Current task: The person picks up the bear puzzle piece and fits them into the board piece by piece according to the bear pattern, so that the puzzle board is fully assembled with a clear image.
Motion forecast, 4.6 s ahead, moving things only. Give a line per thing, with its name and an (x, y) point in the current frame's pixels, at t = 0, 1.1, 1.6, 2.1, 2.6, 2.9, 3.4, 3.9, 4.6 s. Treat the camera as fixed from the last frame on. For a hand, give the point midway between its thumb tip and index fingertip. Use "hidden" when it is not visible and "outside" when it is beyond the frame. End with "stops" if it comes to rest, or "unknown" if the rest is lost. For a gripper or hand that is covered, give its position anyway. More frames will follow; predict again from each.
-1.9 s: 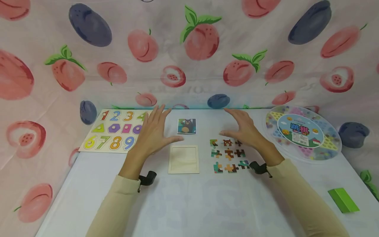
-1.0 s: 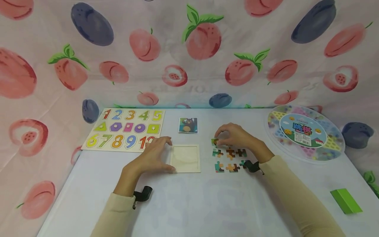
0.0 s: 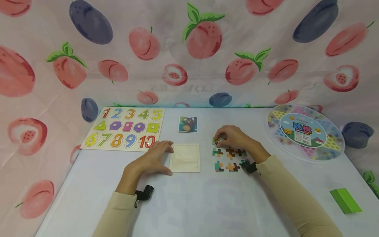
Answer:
green corner puzzle piece: (216, 141) (201, 139) (188, 144) (183, 147) stops
left hand: (174, 163) (179, 160) stops
right hand: (217, 143) (202, 138) (189, 145) (186, 149) (184, 149) (184, 149) (185, 149) (185, 147) (216, 132)

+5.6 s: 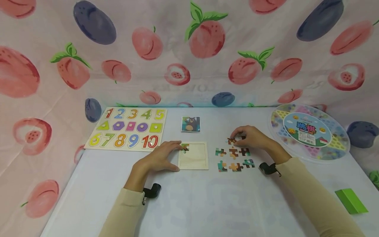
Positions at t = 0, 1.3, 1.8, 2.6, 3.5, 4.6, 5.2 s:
bear face puzzle piece: (232, 141) (231, 141) (231, 140) (212, 140) (195, 144) (192, 147) (192, 147)
right hand: (233, 141) (233, 141) (233, 141) (213, 140) (197, 144) (194, 148) (195, 149)

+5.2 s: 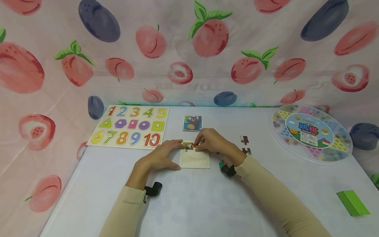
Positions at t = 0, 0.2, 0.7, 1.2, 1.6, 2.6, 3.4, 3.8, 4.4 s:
right hand: (196, 147) (196, 147) (197, 147) (211, 135) (232, 127) (244, 139) stops

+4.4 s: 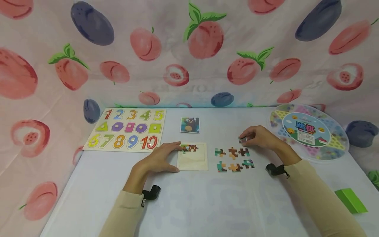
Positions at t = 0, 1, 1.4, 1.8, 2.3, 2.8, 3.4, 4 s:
dark corner puzzle piece: (243, 140) (224, 139) (214, 141) (205, 143) (201, 147) stops
right hand: (241, 141) (223, 141) (215, 142) (205, 143) (201, 148) stops

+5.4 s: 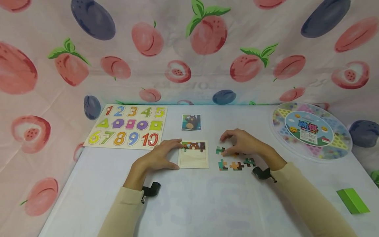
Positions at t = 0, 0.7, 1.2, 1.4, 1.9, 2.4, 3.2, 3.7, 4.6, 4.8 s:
teal edge puzzle piece: (220, 150) (220, 150) (220, 150) (220, 150) (220, 150) (215, 147) (193, 152) (187, 152) stops
right hand: (222, 147) (221, 151) (222, 153) (222, 153) (222, 153) (216, 149) (195, 151) (189, 151) (187, 153) (186, 153)

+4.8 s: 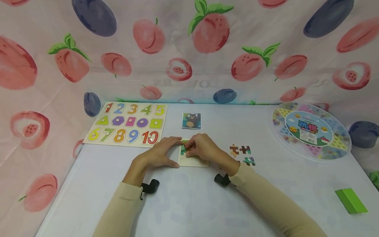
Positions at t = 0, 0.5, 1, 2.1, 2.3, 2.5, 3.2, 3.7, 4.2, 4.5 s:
right hand: (186, 151) (187, 152) (187, 152) (186, 152) (186, 153) (187, 152) (216, 141) (233, 143) (233, 146) (234, 149)

